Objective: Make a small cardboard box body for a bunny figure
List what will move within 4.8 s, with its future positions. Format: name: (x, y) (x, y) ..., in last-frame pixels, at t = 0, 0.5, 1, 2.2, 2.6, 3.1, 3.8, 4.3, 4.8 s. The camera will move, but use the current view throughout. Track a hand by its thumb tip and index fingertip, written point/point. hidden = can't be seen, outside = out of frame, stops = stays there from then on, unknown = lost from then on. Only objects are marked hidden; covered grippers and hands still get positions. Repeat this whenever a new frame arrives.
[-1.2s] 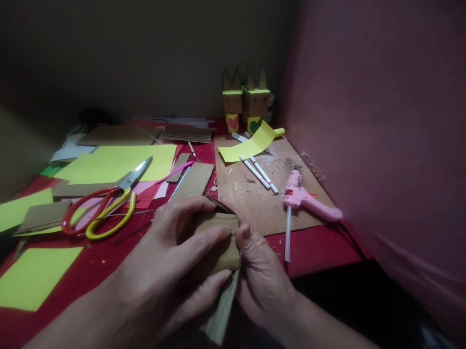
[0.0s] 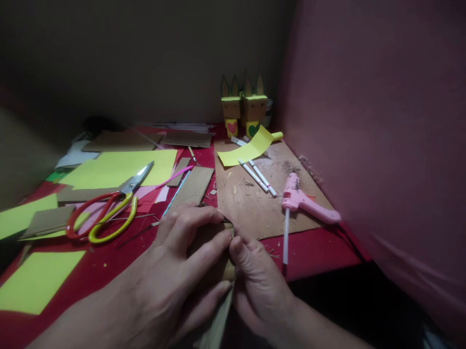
small brown cardboard box: (218, 262) (218, 264) (223, 241) (225, 249) (226, 252) (230, 256) (234, 256) (237, 258) (240, 256)
left hand: (215, 267)/(238, 241) (215, 270)/(232, 242) (201, 292)/(209, 260) (198, 260)/(228, 220) (215, 292)/(231, 223) (221, 305)/(239, 229) (226, 302)/(242, 231) (234, 301)/(247, 227) (239, 296)/(240, 215)
right hand: (230, 235)/(216, 209) (223, 235)/(213, 213) (241, 210)/(225, 202) (250, 222)/(225, 206) (252, 216)/(219, 211) (251, 213)/(224, 214) (253, 215)/(225, 215) (250, 217)/(223, 220) (246, 217)/(228, 220)

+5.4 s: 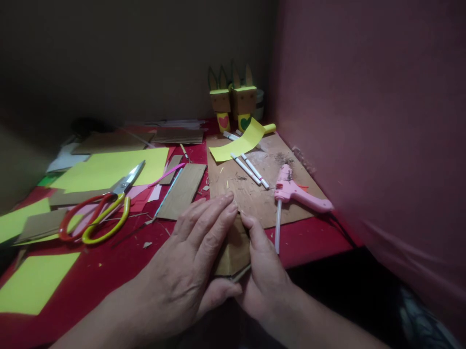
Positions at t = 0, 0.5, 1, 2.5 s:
small brown cardboard box: (232, 246) (234, 247) (235, 251) (227, 230)
left hand: (238, 282)/(238, 207) (238, 272)/(245, 208) (237, 276)/(243, 215) (226, 256)/(219, 200)
right hand: (237, 212)/(219, 214) (239, 215)/(223, 210) (237, 213)/(224, 213) (238, 202)/(217, 204)

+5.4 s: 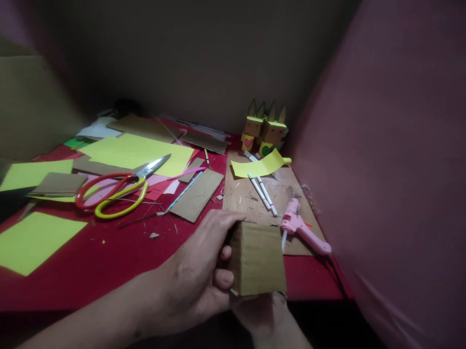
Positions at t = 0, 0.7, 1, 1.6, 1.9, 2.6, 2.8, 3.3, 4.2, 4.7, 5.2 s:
small brown cardboard box: (258, 258) (239, 234) (245, 235) (263, 237) (264, 202) (231, 176) (233, 177) (233, 181) (234, 182) stops
left hand: (243, 213)/(223, 244) (255, 266)/(233, 210) (250, 263)/(241, 209) (275, 284)/(266, 206) (258, 242)/(252, 184) (226, 188)/(227, 168) (224, 192)/(226, 159) (217, 195)/(224, 163) (216, 191)/(226, 165) (213, 192)/(229, 174) (213, 191)/(229, 174)
right hand: (251, 224)/(234, 216) (262, 218)/(242, 210) (260, 294)/(286, 201) (304, 266)/(278, 215) (313, 199)/(282, 176) (257, 165)/(239, 152) (252, 176)/(240, 155) (236, 199)/(234, 155) (245, 185)/(234, 159) (243, 182)/(230, 160) (236, 190)/(231, 160)

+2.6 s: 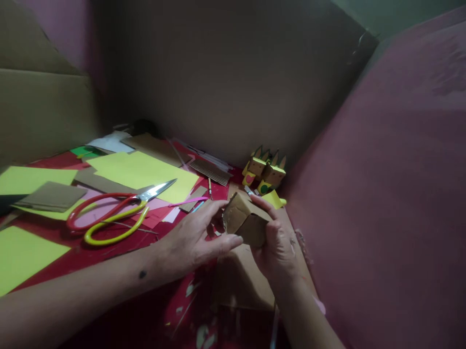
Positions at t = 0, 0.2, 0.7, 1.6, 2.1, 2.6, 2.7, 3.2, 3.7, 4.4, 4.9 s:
small brown cardboard box: (246, 221) (247, 222) (248, 226) (247, 227) (244, 228) (243, 228) (243, 229) (242, 226) stops
left hand: (241, 233)/(240, 210) (237, 236)/(239, 201) (227, 237)/(240, 207) (227, 232)/(242, 209) (223, 232)/(242, 217) (223, 231)/(242, 217) (224, 232)/(242, 217) (225, 230)/(234, 214) (223, 228)/(230, 219) (221, 230)/(226, 225) (223, 229)/(231, 215)
right hand: (276, 219)/(256, 199) (269, 228)/(254, 201) (253, 250)/(251, 201) (261, 235)/(249, 204) (258, 231)/(243, 203) (250, 237)/(243, 201) (250, 237)/(244, 201) (248, 231)/(243, 200) (239, 230)/(241, 200) (229, 233)/(237, 205) (235, 228)/(240, 203)

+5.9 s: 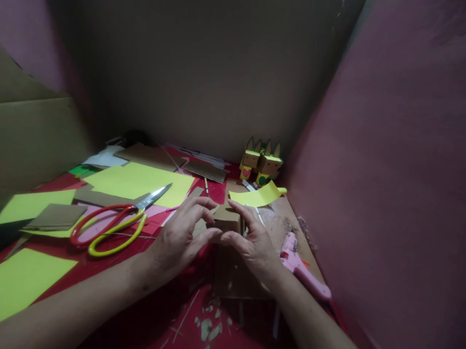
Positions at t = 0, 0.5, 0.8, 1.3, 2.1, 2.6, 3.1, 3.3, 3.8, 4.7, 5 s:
left hand: (214, 224)/(212, 227) (215, 225)/(211, 232) (215, 225)/(212, 232) (216, 227)/(214, 231) (218, 227)/(216, 236) (216, 226)/(214, 235) (218, 227)/(224, 231) (219, 226)/(223, 232) (219, 228)/(224, 225) (220, 228)/(224, 230) (216, 225)/(223, 229)
right hand: (219, 233)/(227, 201) (219, 235)/(225, 205) (221, 233)/(225, 207) (219, 234)/(225, 204) (222, 234)/(222, 222) (223, 231)/(224, 222) (226, 229)/(225, 225) (226, 229)/(226, 226) (231, 226)/(230, 224) (226, 235)/(231, 225) (229, 230)/(231, 224)

